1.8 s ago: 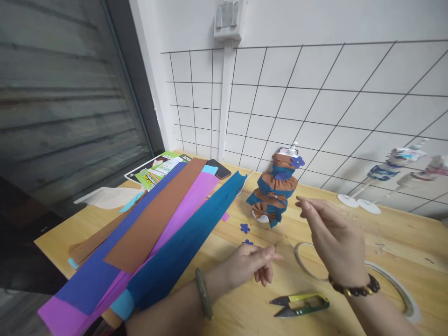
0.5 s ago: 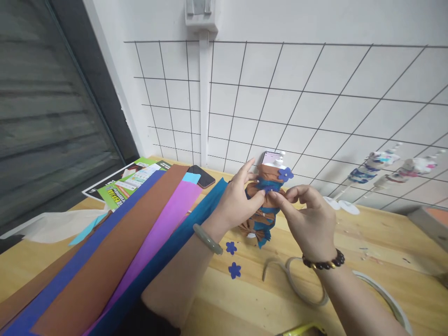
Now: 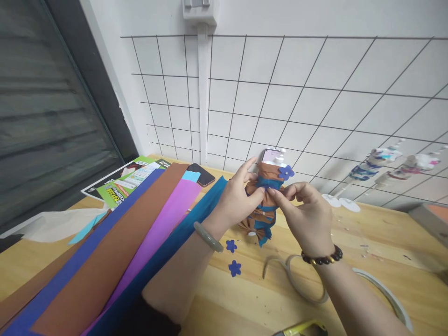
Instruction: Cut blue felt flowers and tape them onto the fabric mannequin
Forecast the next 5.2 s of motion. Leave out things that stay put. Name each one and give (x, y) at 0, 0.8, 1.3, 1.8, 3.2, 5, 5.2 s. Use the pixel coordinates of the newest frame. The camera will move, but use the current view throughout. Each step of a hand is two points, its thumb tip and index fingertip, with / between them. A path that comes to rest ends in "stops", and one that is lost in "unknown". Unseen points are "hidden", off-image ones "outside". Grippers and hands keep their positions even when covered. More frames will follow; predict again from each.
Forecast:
left hand: (263, 189)/(257, 157) (265, 188)/(263, 158) (267, 190)/(263, 156) (264, 189)/(261, 157) (264, 188)/(266, 160) (255, 182)/(253, 156) (251, 173)/(250, 156)
right hand: (273, 191)/(285, 200) (275, 194)/(285, 201) (276, 196)/(284, 203) (275, 197)/(285, 205) (277, 194)/(269, 193) unknown

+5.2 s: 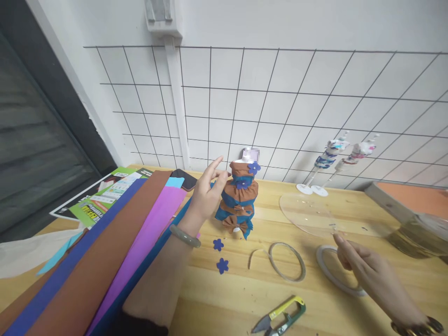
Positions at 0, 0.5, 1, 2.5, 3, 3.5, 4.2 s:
thin double-sided tape roll: (287, 262) (287, 262) (287, 262) (287, 262) (287, 262) (286, 262) (271, 258)
left hand: (225, 174)/(224, 158) (210, 167)/(211, 180) (216, 195)/(211, 217) (216, 253)/(212, 272) (272, 309)/(246, 334) (241, 270)/(236, 277) (237, 258)/(247, 275)
right hand: (333, 241)/(355, 268) (321, 274)/(322, 292) (316, 289)/(331, 319) (286, 321)/(276, 307) outside (278, 274)/(284, 276) (280, 296)/(273, 289)

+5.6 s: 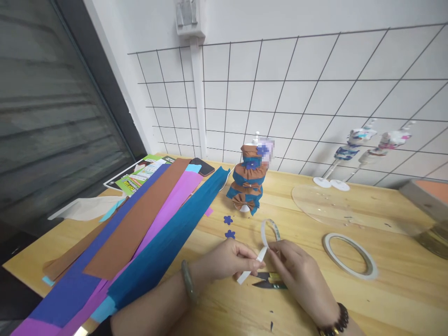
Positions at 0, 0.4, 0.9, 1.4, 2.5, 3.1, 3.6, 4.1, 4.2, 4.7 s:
yellow and green thread snips: (273, 281) (273, 281) (273, 281) (273, 281) (273, 281) (273, 281) (273, 281) (273, 281) (273, 281) (261, 272)
left hand: (265, 265)/(263, 275) (264, 266)/(264, 278) (263, 255)/(260, 265) (265, 259)/(262, 270) (260, 261)/(253, 238) (262, 261)/(259, 250) (259, 257)/(257, 250) (257, 244)/(254, 249) (256, 243)/(253, 247) (252, 236)/(250, 242)
right hand: (271, 252)/(267, 253) (272, 249)/(271, 255) (272, 256)/(263, 251) (266, 265)/(256, 257) (261, 255)/(257, 265) (267, 257)/(257, 259) (269, 265)/(254, 249) (273, 261)/(261, 253) (271, 270)/(265, 270) (277, 281)/(269, 287)

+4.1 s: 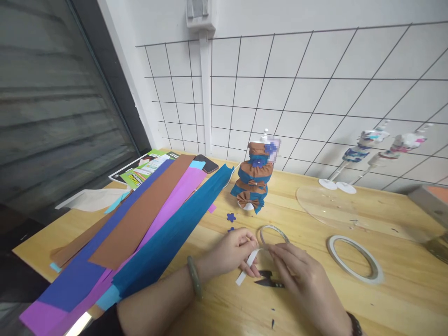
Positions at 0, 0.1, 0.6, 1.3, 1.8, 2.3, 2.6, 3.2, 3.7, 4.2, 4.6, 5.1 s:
yellow and green thread snips: (271, 279) (271, 279) (266, 269) (285, 259) (276, 258) (271, 257) (271, 257) (270, 257) (274, 258) (284, 264) (282, 269) (288, 271)
left hand: (261, 242)/(257, 247) (260, 241)/(256, 245) (256, 234)/(253, 240) (255, 233)/(256, 240) (259, 237)/(259, 244) (260, 239)/(262, 245) (260, 240)/(262, 246) (257, 238)/(262, 248) (254, 232)/(261, 245) (255, 236)/(262, 236) (257, 247)/(262, 248) (258, 254)/(271, 239)
right hand: (276, 260)/(265, 251) (274, 268)/(268, 269) (280, 280)/(271, 285) (290, 265)/(279, 259) (274, 262)/(272, 267) (267, 262)/(267, 264) (268, 260)/(268, 265) (268, 262)/(268, 264) (274, 265)/(269, 253) (288, 279)/(282, 258) (288, 284)/(279, 263) (280, 270)/(279, 239)

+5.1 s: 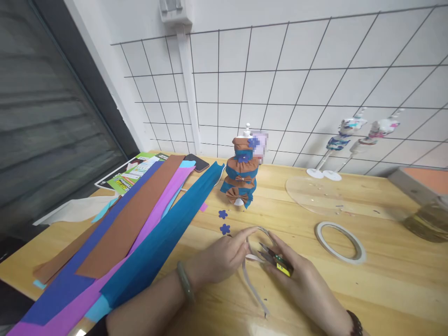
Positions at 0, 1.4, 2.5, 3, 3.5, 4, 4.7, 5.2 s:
yellow and green thread snips: (277, 261) (273, 269) (260, 282) (265, 283) stops
left hand: (248, 248)/(260, 232) (258, 256)/(262, 258) (249, 239)/(251, 234) (261, 264)/(266, 262) (259, 263)/(265, 263) (260, 264)/(267, 262) (264, 266)/(270, 264) (259, 256)/(266, 260)
right hand: (270, 261)/(269, 232) (268, 272)/(257, 265) (262, 287)/(257, 271) (272, 269)/(267, 260) (271, 270)/(268, 265) (270, 272)/(264, 270) (275, 271)/(263, 261) (274, 273)/(265, 266)

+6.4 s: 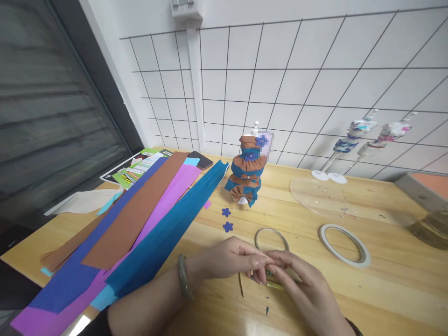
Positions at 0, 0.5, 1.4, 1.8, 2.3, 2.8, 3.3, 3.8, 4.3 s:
left hand: (268, 261)/(275, 280) (273, 265)/(267, 290) (274, 265)/(268, 293) (272, 266)/(262, 293) (273, 266)/(264, 294) (278, 288)/(271, 298) (271, 257)/(268, 280) (272, 265)/(264, 280) (230, 203)/(234, 219)
right hand: (272, 269)/(266, 261) (272, 274)/(262, 261) (268, 276)/(260, 261) (270, 275)/(260, 261) (269, 276)/(260, 259) (271, 267)/(258, 259) (274, 269)/(258, 261) (274, 264)/(269, 273) (296, 257)/(299, 283)

